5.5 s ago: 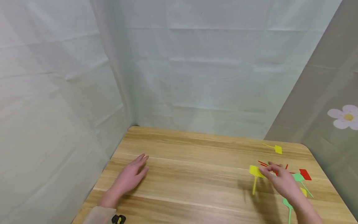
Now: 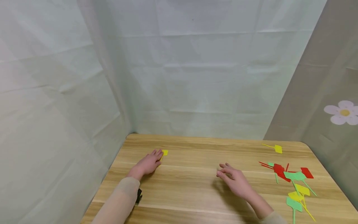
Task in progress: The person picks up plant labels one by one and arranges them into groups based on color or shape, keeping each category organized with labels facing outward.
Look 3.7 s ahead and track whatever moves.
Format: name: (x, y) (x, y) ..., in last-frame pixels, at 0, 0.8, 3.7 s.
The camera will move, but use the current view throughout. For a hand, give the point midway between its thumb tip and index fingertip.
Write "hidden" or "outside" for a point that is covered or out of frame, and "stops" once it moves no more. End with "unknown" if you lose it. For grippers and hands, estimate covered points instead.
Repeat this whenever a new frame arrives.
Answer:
right hand: (212, 175) (259, 174) (302, 193)

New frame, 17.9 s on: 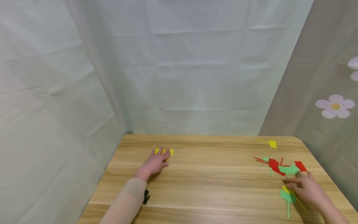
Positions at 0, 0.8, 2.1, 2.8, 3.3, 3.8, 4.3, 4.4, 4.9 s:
yellow plant label: (289, 190) (290, 189) (290, 189) (291, 186) (290, 186) (293, 186) (293, 186) (293, 187) (300, 190)
right hand: (280, 183) (286, 189) (290, 194) (284, 188) (282, 189) (284, 191) (288, 191) (288, 191) (298, 190)

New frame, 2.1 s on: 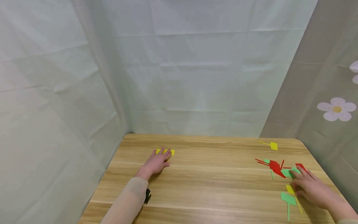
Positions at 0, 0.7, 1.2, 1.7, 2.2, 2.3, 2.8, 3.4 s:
yellow plant label: (291, 190) (292, 188) (291, 188) (293, 188) (294, 188) (294, 188) (301, 192) (294, 172)
right hand: (291, 196) (284, 190) (283, 191) (285, 193) (289, 193) (289, 193) (299, 192) (296, 174)

